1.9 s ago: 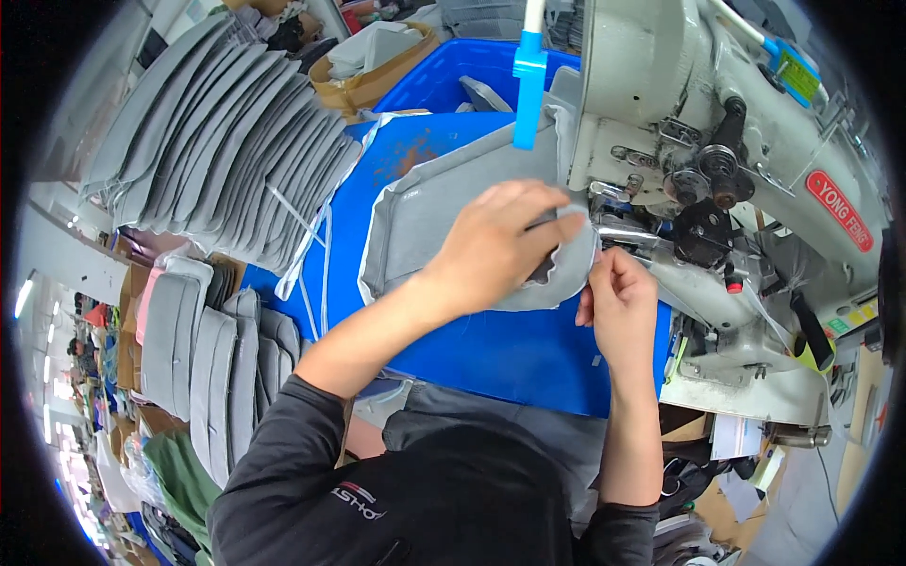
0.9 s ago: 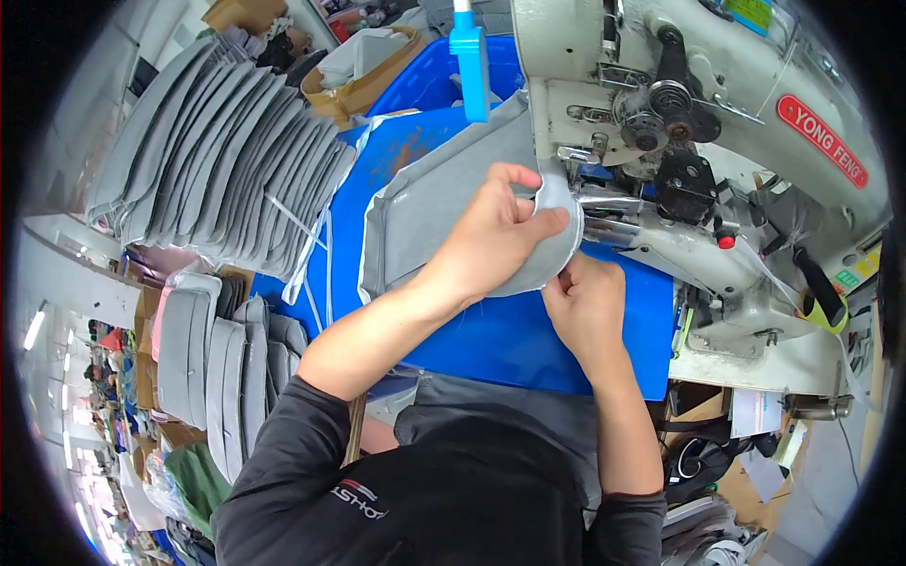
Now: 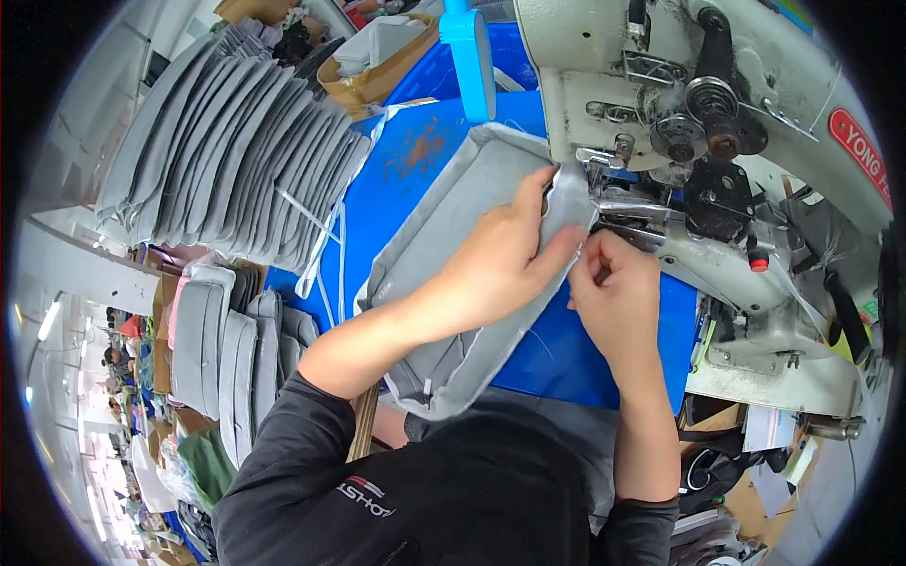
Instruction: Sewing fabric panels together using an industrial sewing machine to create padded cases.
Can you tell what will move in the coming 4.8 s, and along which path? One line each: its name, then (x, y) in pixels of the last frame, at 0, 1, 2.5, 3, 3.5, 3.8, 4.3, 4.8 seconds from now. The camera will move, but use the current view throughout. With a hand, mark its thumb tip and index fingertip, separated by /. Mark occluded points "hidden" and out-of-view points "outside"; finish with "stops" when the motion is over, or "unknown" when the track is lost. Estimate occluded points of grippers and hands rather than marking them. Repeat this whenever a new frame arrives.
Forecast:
gray padded case panel with sewn side wall: (464, 262) (493, 349) (512, 313) (511, 306) (508, 310) (520, 259) (533, 206) (540, 209)
left hand: (565, 237)/(549, 182) (589, 251)/(567, 204) (595, 200)/(580, 149) (600, 212)/(581, 161) (604, 217)/(571, 153) (605, 217)/(573, 154) (588, 175)/(577, 152) (615, 189)/(598, 155)
right hand: (577, 248)/(583, 272) (591, 280)/(597, 243) (787, 291)/(755, 277) (599, 285)/(604, 252) (610, 284)/(604, 257) (620, 266)/(616, 243) (606, 319)/(607, 293) (592, 333)/(603, 333)

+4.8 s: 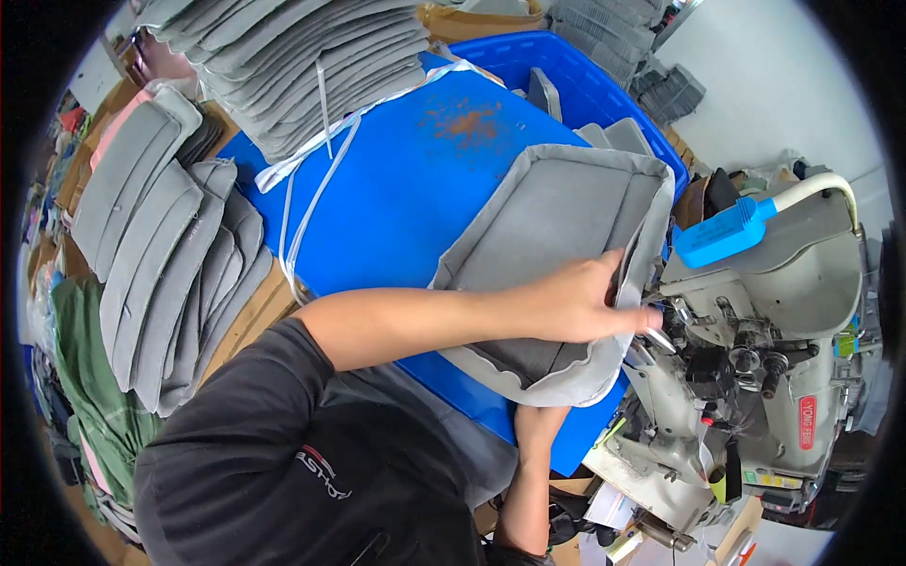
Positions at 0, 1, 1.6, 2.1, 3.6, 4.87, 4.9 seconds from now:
gray padded case panel with sewn side wall: (555, 262) (544, 129) (483, 298) (489, 295) (482, 299) (435, 447) (435, 447)
left hand: (646, 309)/(637, 263) (558, 227)/(584, 175) (482, 283)/(512, 249) (485, 284)/(514, 248) (503, 47)/(499, 6) (303, 167)/(319, 146) (300, 172)/(330, 157)
right hand: (526, 380)/(536, 385) (529, 366)/(540, 356) (370, 405)/(397, 365) (265, 536)/(251, 471) (475, 397)/(506, 379) (535, 247)/(537, 205) (530, 240)/(534, 204)

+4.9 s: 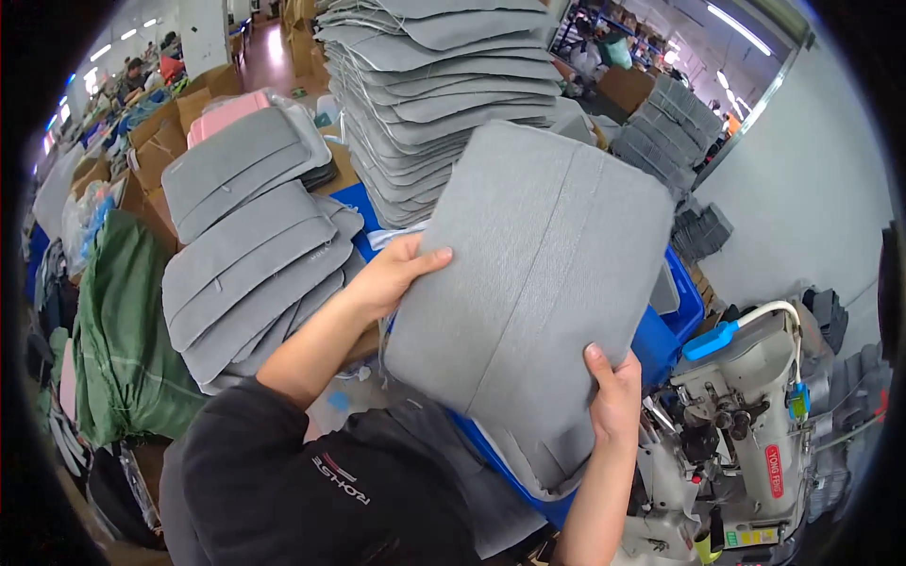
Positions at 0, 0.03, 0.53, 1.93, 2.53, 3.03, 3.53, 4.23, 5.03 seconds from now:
gray padded case panel with sewn side wall: (541, 460) (541, 460) (541, 460) (551, 401) (548, 395) (554, 401) (556, 395) (560, 402) (560, 407)
flat gray fabric panel with strap: (527, 276) (521, 268) (544, 238) (607, 398) (609, 405) (611, 411) (614, 410) (611, 413) hidden
left hand: (454, 249)/(457, 235) (451, 252)/(463, 247) (451, 233)/(452, 213) (611, 394)/(609, 361) (613, 398)/(615, 365) (618, 399)/(617, 370) (624, 394)/(618, 369) (603, 407)/(613, 392) (616, 416)/(623, 401)
right hand: (597, 346)/(597, 320) (593, 341)/(595, 319) (624, 324)/(623, 324) (592, 407)/(593, 403) (604, 431)/(625, 414) (602, 435)/(614, 422) (596, 432)/(605, 437) (591, 441)/(598, 454) (601, 445)/(604, 444)

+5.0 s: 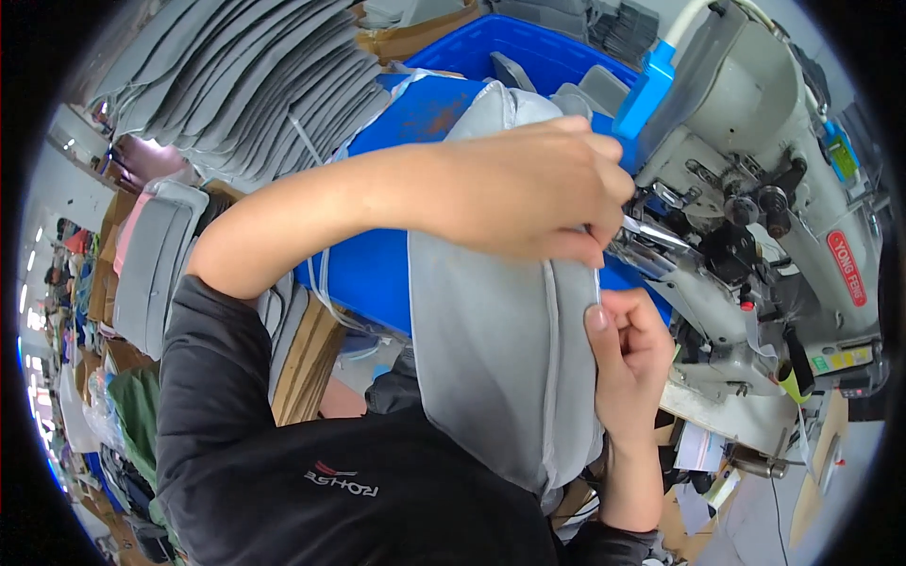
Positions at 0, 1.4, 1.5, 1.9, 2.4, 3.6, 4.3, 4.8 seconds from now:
gray padded case panel with sewn side wall: (503, 290) (541, 239) (543, 232) (549, 217) (552, 224) (541, 187) (554, 188) (538, 170)
left hand: (580, 267)/(579, 243) (567, 404)/(626, 303) (564, 400)/(628, 308) (570, 363)/(625, 283) (596, 312)/(623, 271) (600, 275)/(616, 247) (582, 277)/(616, 251) (597, 264)/(620, 238)
right hand: (585, 313)/(590, 309) (630, 254)/(615, 254) (632, 258)/(616, 254) (626, 300)/(618, 283) (602, 312)/(604, 300) (600, 279)/(598, 296) (564, 279)/(573, 293) (579, 255)/(584, 262)

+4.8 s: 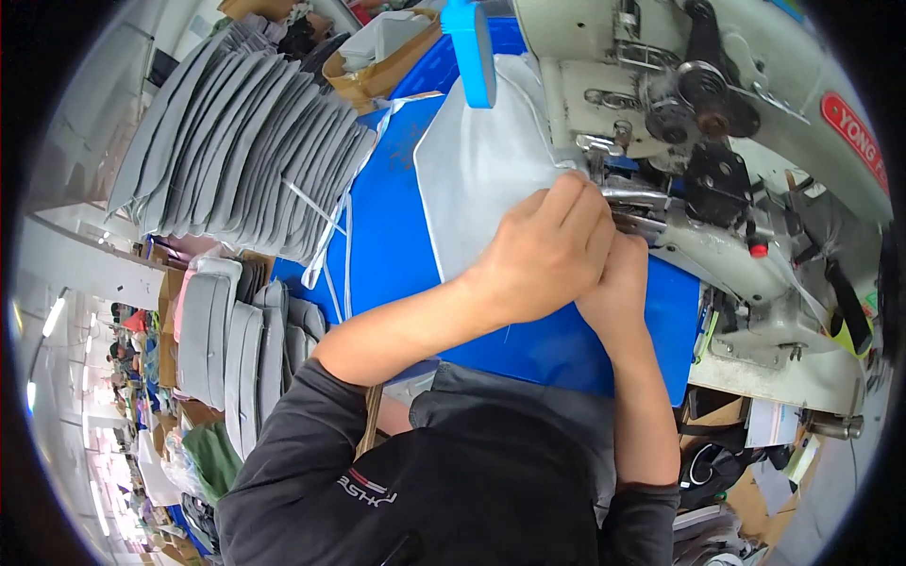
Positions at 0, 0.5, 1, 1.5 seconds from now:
gray padded case panel with sewn side wall: (493, 170) (485, 198) (489, 289) (485, 294)
left hand: (582, 248)/(597, 212) (585, 194)/(566, 108) (585, 186)/(555, 164) (581, 204)/(557, 177)
right hand: (568, 243)/(575, 249) (560, 245)/(572, 255) (602, 226)/(596, 253) (588, 249)/(596, 275)

